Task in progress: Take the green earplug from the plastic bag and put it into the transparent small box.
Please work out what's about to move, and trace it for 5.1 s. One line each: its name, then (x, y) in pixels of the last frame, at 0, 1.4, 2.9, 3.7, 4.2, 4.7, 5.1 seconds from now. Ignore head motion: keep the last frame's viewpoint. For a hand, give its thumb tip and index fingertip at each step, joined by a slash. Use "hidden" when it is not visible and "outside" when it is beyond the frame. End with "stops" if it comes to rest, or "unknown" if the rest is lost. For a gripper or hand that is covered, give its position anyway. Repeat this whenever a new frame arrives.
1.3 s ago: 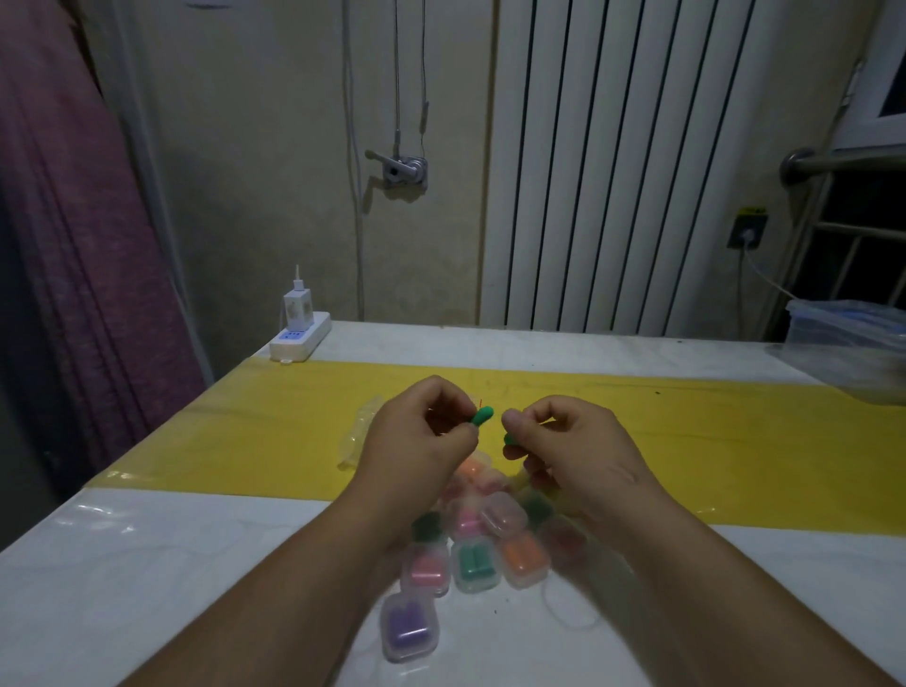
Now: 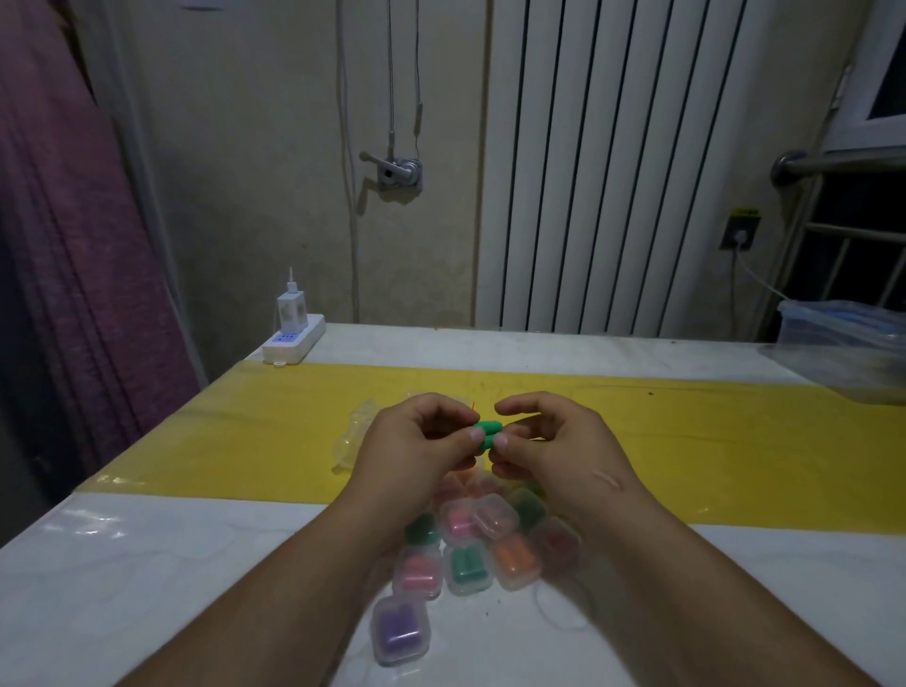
pair of green earplugs: (488, 433) (602, 410) (506, 459) (518, 458) (500, 459) stops
small transparent box: hidden (612, 487) (485, 428) (502, 441) (484, 415) (486, 421) (487, 429)
left hand: (476, 433)/(476, 420) (614, 500)/(610, 469) (496, 448)/(502, 393) (482, 466)/(509, 400) (480, 428)/(489, 393) (495, 440)/(478, 416) (497, 434)/(503, 385)
right hand: (495, 441)/(493, 412) (617, 407)/(612, 403) (500, 431)/(489, 444) (514, 414)/(515, 454) (499, 435)/(486, 443) (499, 425)/(488, 444) (494, 428)/(495, 456)

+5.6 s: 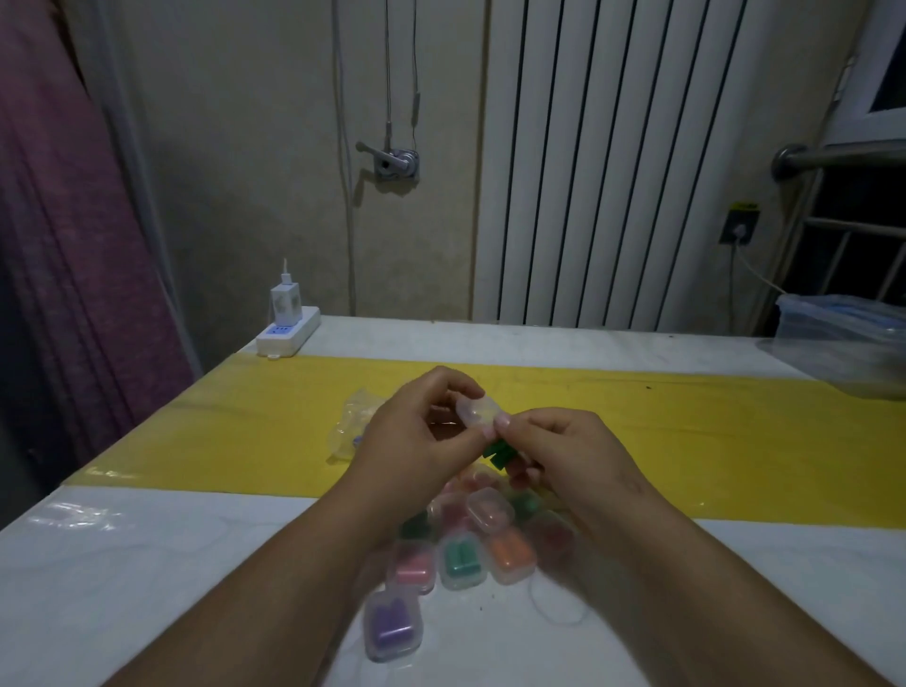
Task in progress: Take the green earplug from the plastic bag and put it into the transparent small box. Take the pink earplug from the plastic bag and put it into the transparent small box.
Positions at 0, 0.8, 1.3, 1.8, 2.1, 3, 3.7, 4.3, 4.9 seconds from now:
pair of green earplugs: (500, 453) (504, 454) (527, 408) (482, 423) (484, 422) (496, 414) (488, 411) (557, 427) (551, 499)
small transparent box: (478, 415) (475, 411) (473, 424) (467, 423) (467, 422) (477, 411) (488, 411) (560, 427) (552, 498)
clear plastic bag: (351, 424) (351, 424) (351, 424) (351, 424) (351, 424) (351, 424) (351, 424) (351, 424) (428, 416)
left hand: (495, 424)/(482, 401) (451, 386)/(456, 389) (485, 438)/(488, 393) (488, 441)/(487, 394) (489, 441)/(488, 395) (445, 384)/(468, 380) (480, 418)/(478, 370) (443, 401)/(449, 380) (421, 409)/(410, 363)
right hand: (494, 413)/(483, 441) (497, 431)/(490, 443) (542, 407)/(529, 400) (495, 416)/(486, 413) (492, 412)/(487, 408) (505, 409)/(513, 394) (526, 384)/(496, 395) (546, 415)/(555, 413) (535, 478)/(554, 476)

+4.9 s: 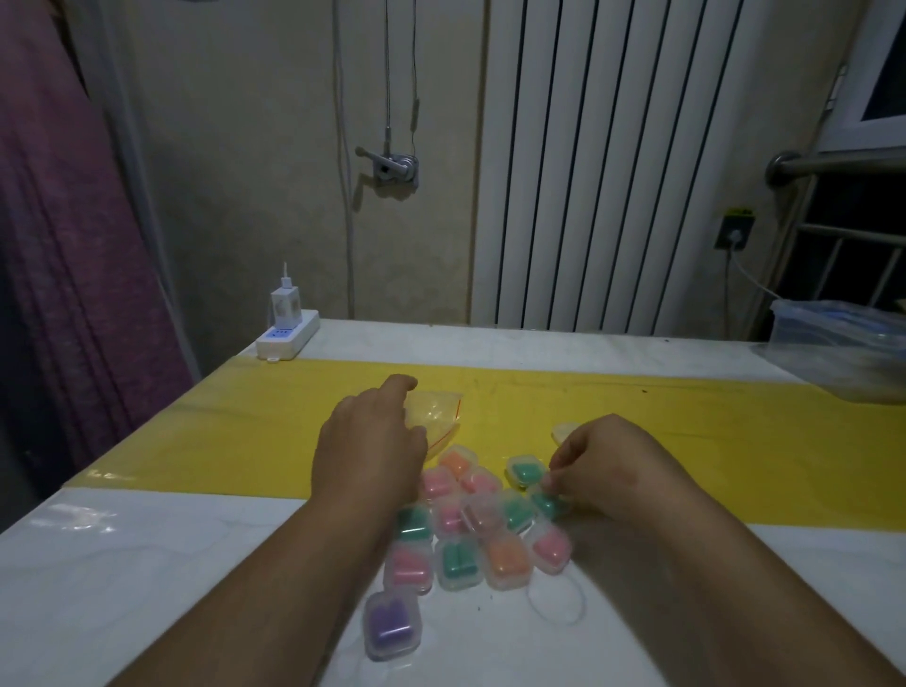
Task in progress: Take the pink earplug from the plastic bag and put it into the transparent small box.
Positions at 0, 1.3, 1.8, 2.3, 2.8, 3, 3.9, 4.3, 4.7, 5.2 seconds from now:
clear plastic bag: (428, 419) (501, 419) (498, 419) (495, 424) (495, 433) (494, 435) (495, 434) (491, 430) (490, 431) (468, 423)
pair of pink earplugs: hidden (478, 405) (471, 403) (473, 411) (482, 421) (487, 423) (502, 422) (505, 421) (498, 418) (510, 408)
pair of orange earplugs: hidden (473, 443) (474, 448) (478, 457) (465, 469) (469, 469) (466, 471) (462, 468) (463, 471) (439, 459)
left hand: (421, 412)/(410, 367) (463, 435)/(461, 388) (469, 426)/(466, 413) (466, 420)/(478, 404) (472, 423)/(469, 426) (469, 438)/(482, 424) (480, 435)/(469, 425) (467, 418)/(463, 413) (470, 411)/(469, 423) (402, 409)/(415, 377)
right hand: (533, 480)/(552, 478) (528, 399)/(529, 404) (509, 364)/(484, 419) (525, 373)/(483, 413) (485, 438)/(481, 435) (492, 424)/(488, 433) (480, 427)/(478, 423) (485, 423)/(479, 415) (490, 412)/(476, 415) (497, 403)/(495, 406)

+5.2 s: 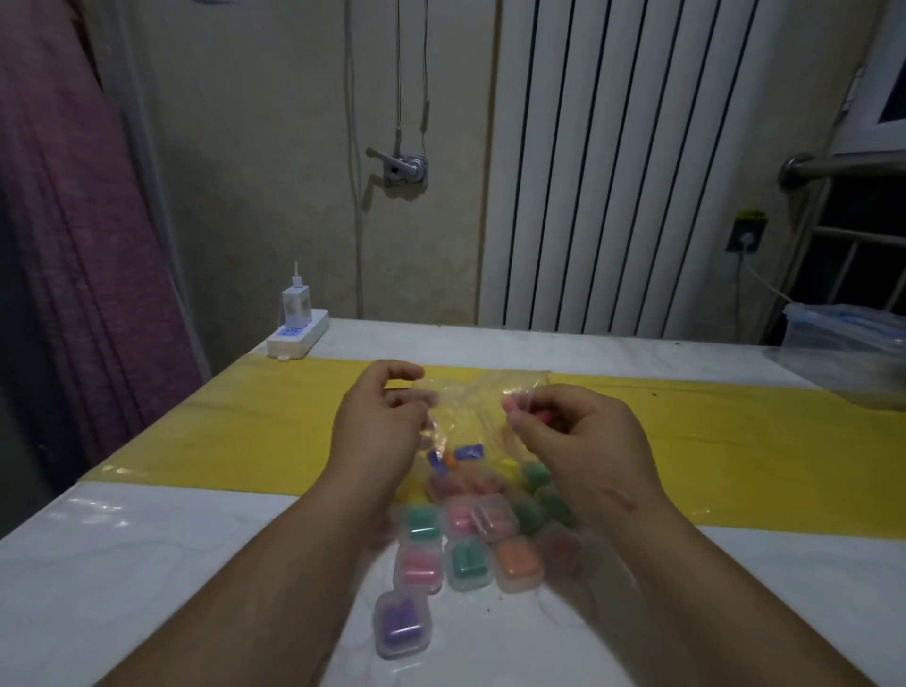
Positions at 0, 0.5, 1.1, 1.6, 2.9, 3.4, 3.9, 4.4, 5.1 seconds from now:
clear plastic bag: (477, 424) (409, 420) (364, 424) stops
pair of pink earplugs: (521, 409) (530, 418) (529, 420) (510, 426) (609, 403) (525, 439) (508, 456) (515, 451) (510, 448)
small transparent box: hidden hidden hidden hidden (602, 477) (478, 427) (490, 421) stops
pair of orange earplugs: (449, 459) (383, 445) (379, 445) stops
left hand: (412, 409)/(425, 377) (358, 393)/(362, 385) (470, 403)/(485, 393) (500, 429)/(498, 405) (607, 495)/(608, 455) (477, 449)/(492, 404) (485, 451)/(500, 397) (505, 426)/(504, 405) (502, 431)/(498, 402)
right hand: (507, 404)/(506, 407) (513, 418)/(515, 414) (528, 418)/(529, 405) (507, 421)/(509, 411) (615, 388)/(610, 388) (539, 438)/(514, 426) (501, 421)/(494, 440) (511, 428)/(502, 431) (504, 418)/(489, 440)

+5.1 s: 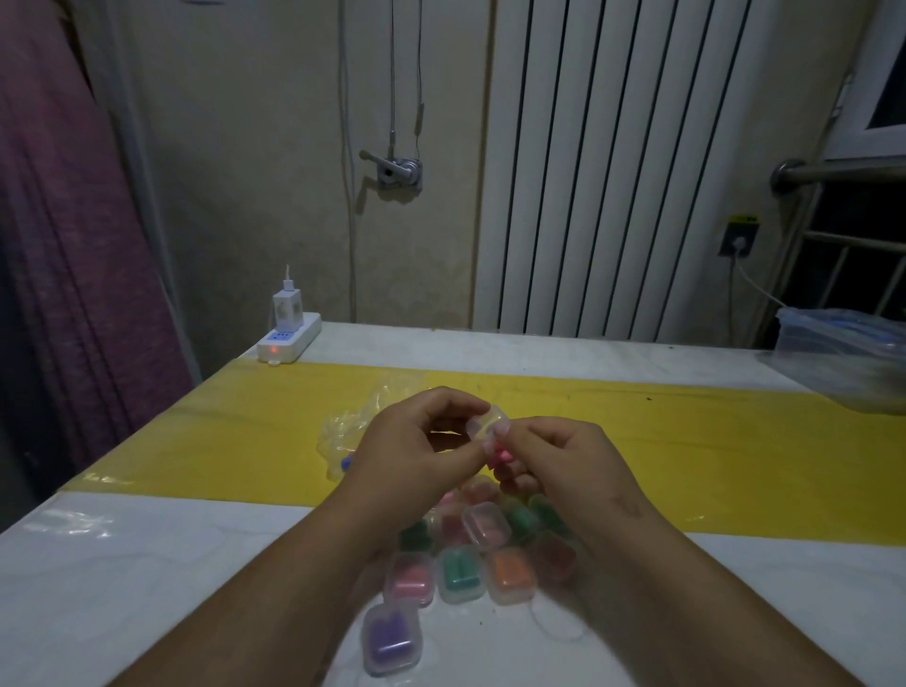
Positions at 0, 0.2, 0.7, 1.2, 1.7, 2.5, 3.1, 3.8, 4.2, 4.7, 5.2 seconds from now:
clear plastic bag: (355, 431) (355, 431) (355, 431) (355, 431) (355, 431) (355, 431) (355, 431) (355, 431) (355, 431) (355, 431) (400, 437)
pair of pink earplugs: (503, 455) (495, 456) (506, 451) (492, 458) (512, 434) (487, 422) (483, 428) (487, 430) (506, 431) (494, 426) (514, 461)
small transparent box: (488, 428) (485, 431) (493, 430) (482, 425) (478, 424) (472, 428) (467, 426) (470, 427) (500, 431) (494, 426) (514, 460)
left hand: (495, 437)/(490, 409) (490, 432)/(486, 414) (499, 429)/(496, 383) (455, 395)/(489, 366) (486, 435)/(493, 393) (490, 451)/(493, 402) (486, 447)/(484, 396) (486, 452)/(486, 401) (452, 412)/(485, 408) (491, 434)/(484, 395) (429, 404)/(439, 389)
right hand: (497, 425)/(482, 447) (493, 428)/(478, 457) (503, 429)/(496, 454) (492, 444)/(479, 463) (514, 421)/(502, 428) (491, 423)/(487, 419) (489, 421)/(480, 409) (497, 421)/(486, 421) (499, 419)/(540, 415) (505, 403)/(509, 408) (512, 442)/(520, 451)

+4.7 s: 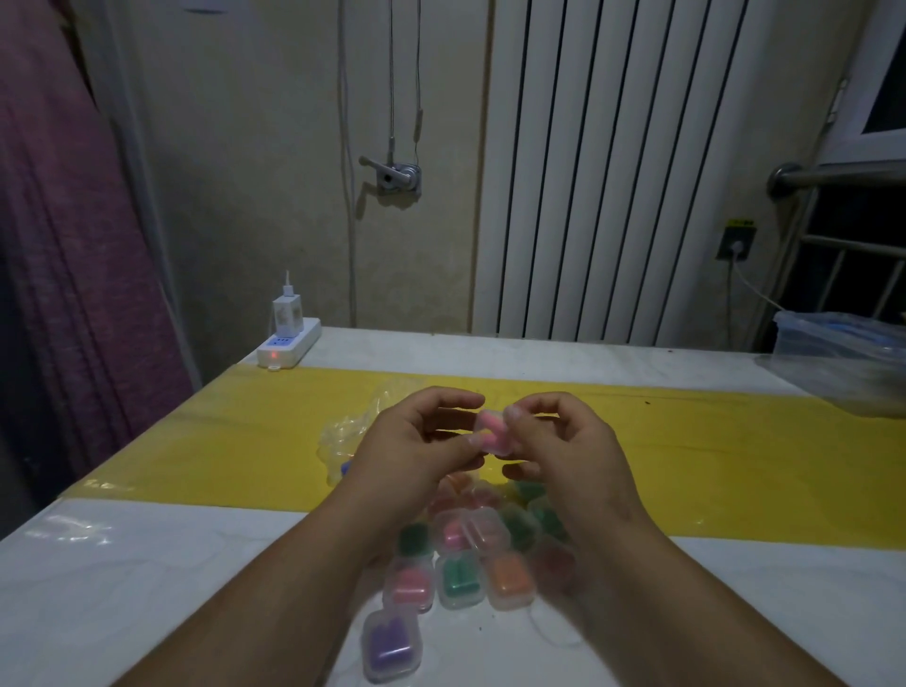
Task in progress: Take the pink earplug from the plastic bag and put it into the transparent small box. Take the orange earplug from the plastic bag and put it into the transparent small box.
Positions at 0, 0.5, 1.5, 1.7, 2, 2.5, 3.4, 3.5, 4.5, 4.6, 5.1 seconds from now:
clear plastic bag: (354, 435) (401, 442) (487, 455) (479, 464) (488, 455) (500, 424) (498, 442) (497, 444) (494, 445) (493, 446) (434, 416)
pair of pink earplugs: (493, 432) (513, 467) (508, 500) stops
small transparent box: (493, 432) (513, 465) (508, 500) stops
pair of orange earplugs: hidden hidden (467, 474) (463, 478) (463, 480) (471, 446) (481, 449) (481, 452) (484, 455) (485, 456) (524, 420)
left hand: (490, 439)/(483, 401) (428, 410)/(438, 395) (429, 439)/(463, 382) (419, 424)/(427, 405) (446, 444)/(433, 477) (451, 448)/(455, 430) (468, 465)/(473, 437) (476, 462)/(473, 438) (464, 468)/(470, 442) (455, 475)/(468, 445) (385, 436)/(389, 409)
right hand: (504, 409)/(509, 413) (511, 447)/(520, 456) (520, 458)/(515, 461) (514, 476)/(515, 489) (525, 460)/(516, 465) (534, 433)/(506, 438) (490, 457)/(470, 459) (480, 462)/(481, 475) (474, 462)/(481, 478) (478, 459)/(472, 478) (534, 420)/(513, 405)

